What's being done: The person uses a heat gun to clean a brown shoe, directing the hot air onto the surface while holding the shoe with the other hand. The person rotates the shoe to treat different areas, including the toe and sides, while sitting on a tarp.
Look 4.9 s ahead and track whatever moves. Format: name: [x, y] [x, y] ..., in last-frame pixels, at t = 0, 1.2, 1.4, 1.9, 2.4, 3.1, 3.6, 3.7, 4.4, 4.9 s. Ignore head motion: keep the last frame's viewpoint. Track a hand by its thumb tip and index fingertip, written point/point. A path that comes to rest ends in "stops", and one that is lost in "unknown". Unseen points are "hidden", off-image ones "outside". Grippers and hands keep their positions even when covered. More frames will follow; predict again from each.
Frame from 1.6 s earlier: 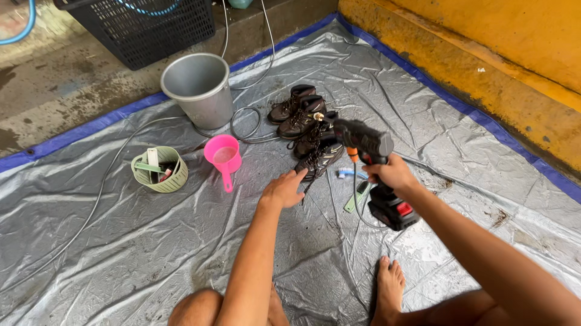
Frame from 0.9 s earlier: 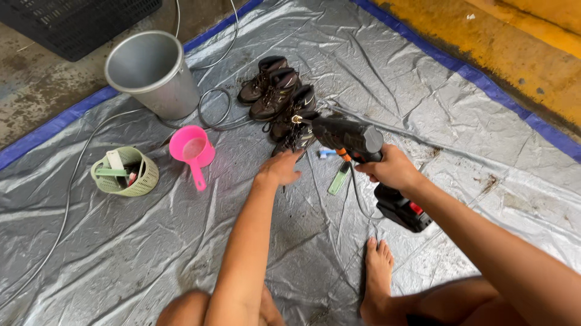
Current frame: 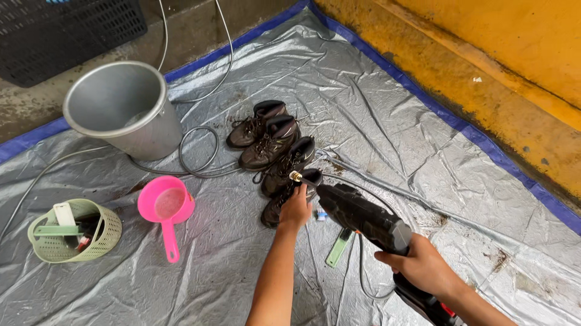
black cordless spray gun: [377, 231] [355, 319] [351, 315] [376, 312] outside [361, 313] [361, 313] [359, 309] [351, 307] [359, 319]
brown hiking boot: [289, 201] [259, 266] [262, 268] [259, 267] [250, 250] stops
left hand: [309, 203]/[304, 184] [271, 272]/[269, 277] [267, 268]/[266, 263] [246, 255]/[249, 259] [245, 252]/[251, 243] [247, 251]/[252, 235] stops
right hand: [378, 256]/[388, 255] outside outside outside outside outside/[371, 315] outside/[374, 321] outside/[364, 308] outside/[356, 298] outside/[364, 308]

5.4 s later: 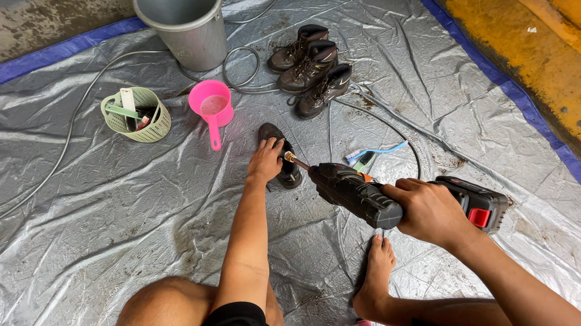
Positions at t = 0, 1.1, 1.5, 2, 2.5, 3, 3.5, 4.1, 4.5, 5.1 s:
black cordless spray gun: [374, 199] [375, 198] [375, 192] [372, 195] [369, 198] [374, 202] [375, 202] [377, 203] [375, 204] [341, 184]
brown hiking boot: [281, 156] [277, 155] [274, 123] [266, 129] [267, 129] [270, 128] [272, 126] [276, 126] [274, 128] [280, 127]
left hand: [281, 160]/[282, 143] [285, 182]/[279, 142] [284, 161]/[282, 129] [283, 162]/[276, 133] [282, 164]/[279, 137] [282, 164]/[282, 137] [282, 165]/[284, 138] [281, 163]/[287, 139] [282, 164]/[286, 139] [284, 163]/[294, 141]
right hand: [403, 214]/[386, 198] [403, 213]/[387, 199] [405, 210]/[387, 190] [402, 216]/[381, 195] [395, 217]/[377, 197] [402, 218]/[381, 197] [401, 215]/[382, 197] [403, 215]/[387, 202] [399, 221]/[380, 202] [352, 191]/[344, 183]

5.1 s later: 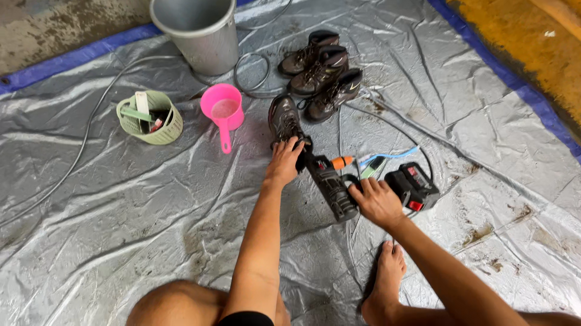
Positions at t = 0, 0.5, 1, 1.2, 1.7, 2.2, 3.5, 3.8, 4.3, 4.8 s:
black cordless spray gun: [350, 187] [350, 190] [349, 187] [349, 190] [351, 190] [350, 190] [350, 193] [351, 195] [354, 199] [356, 219]
brown hiking boot: [289, 129] [288, 129] [288, 128] [288, 128] [287, 128] [288, 128] [290, 128] [291, 130] [294, 140] [293, 162]
left hand: [292, 165]/[302, 143] [290, 166]/[301, 143] [296, 170]/[302, 142] [295, 168]/[301, 141] [290, 164]/[303, 140] [288, 165]/[303, 141] [289, 165]/[305, 143] [293, 171]/[304, 146] [299, 174]/[304, 152] [298, 195]/[306, 172]
right hand: [360, 195]/[352, 186] [361, 196]/[355, 189] [361, 194]/[353, 186] [360, 198]/[352, 189] [364, 200]/[355, 190] [365, 201]/[355, 190] [359, 203]/[353, 190] [355, 206]/[354, 195] [366, 214]/[356, 197] [368, 234]/[357, 216]

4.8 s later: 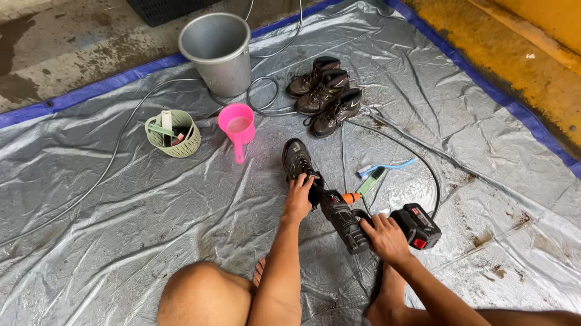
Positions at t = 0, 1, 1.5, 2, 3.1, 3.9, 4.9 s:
black cordless spray gun: [360, 223] [361, 225] [363, 219] [366, 218] [370, 199] [376, 196] [369, 216]
left hand: [305, 200]/[312, 179] [306, 202]/[315, 178] [306, 200]/[314, 178] [306, 200]/[314, 177] [305, 191]/[309, 171] [303, 178]/[291, 179] [315, 172]/[292, 148]
right hand: [372, 238]/[361, 220] [373, 235]/[363, 223] [370, 224]/[363, 217] [375, 225]/[368, 217] [384, 206]/[370, 196] [394, 207]/[378, 197] [382, 222]/[368, 210]

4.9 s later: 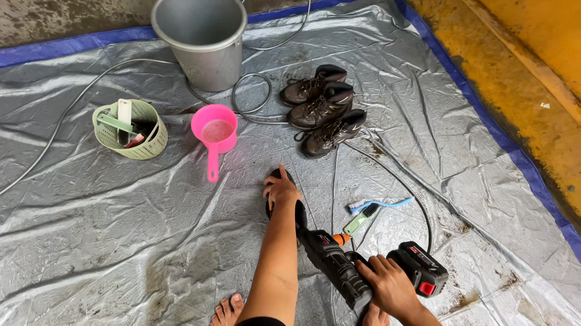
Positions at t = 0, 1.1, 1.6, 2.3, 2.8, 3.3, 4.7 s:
black cordless spray gun: [359, 270] [350, 267] [349, 261] [366, 267] [397, 290] [384, 269] [373, 275]
brown hiking boot: [284, 197] [285, 192] [282, 190] [281, 191] [281, 201] [285, 210] [279, 190]
left hand: [301, 197]/[279, 165] [309, 185]/[277, 170] [291, 170]/[266, 172] [279, 173]/[254, 182] [273, 184]/[250, 188] [287, 192]/[254, 165] [259, 186]/[258, 181]
right hand: [372, 279]/[358, 263] [361, 272]/[353, 264] [363, 275]/[353, 258] [384, 282]/[370, 264] [425, 307]/[406, 289] [409, 285]/[388, 264] [396, 294]/[377, 272]

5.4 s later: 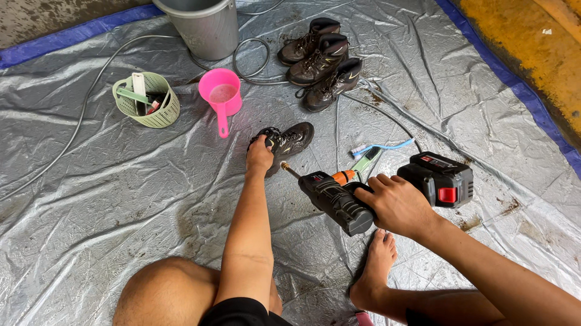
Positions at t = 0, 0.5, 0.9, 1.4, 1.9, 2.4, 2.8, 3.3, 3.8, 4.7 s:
black cordless spray gun: [359, 197] [354, 198] [360, 185] [375, 185] [380, 191] [382, 184] [386, 184] [385, 187] [396, 185] [394, 187]
left hand: [268, 146]/[266, 139] [268, 146]/[267, 138] [270, 148]/[268, 139] [271, 155]/[280, 139] [262, 159]/[280, 136] [272, 151]/[274, 129] [275, 145]/[275, 132] [274, 146]/[273, 136] [269, 151]/[277, 140] [279, 151]/[284, 152]
right hand: [376, 211]/[363, 196] [365, 198]/[357, 195] [371, 188]/[362, 182] [396, 200]/[380, 183] [398, 202]/[382, 187] [401, 201]/[385, 182] [410, 202]/[392, 181] [408, 203]/[389, 183] [418, 196]/[402, 181] [421, 203]/[401, 185]

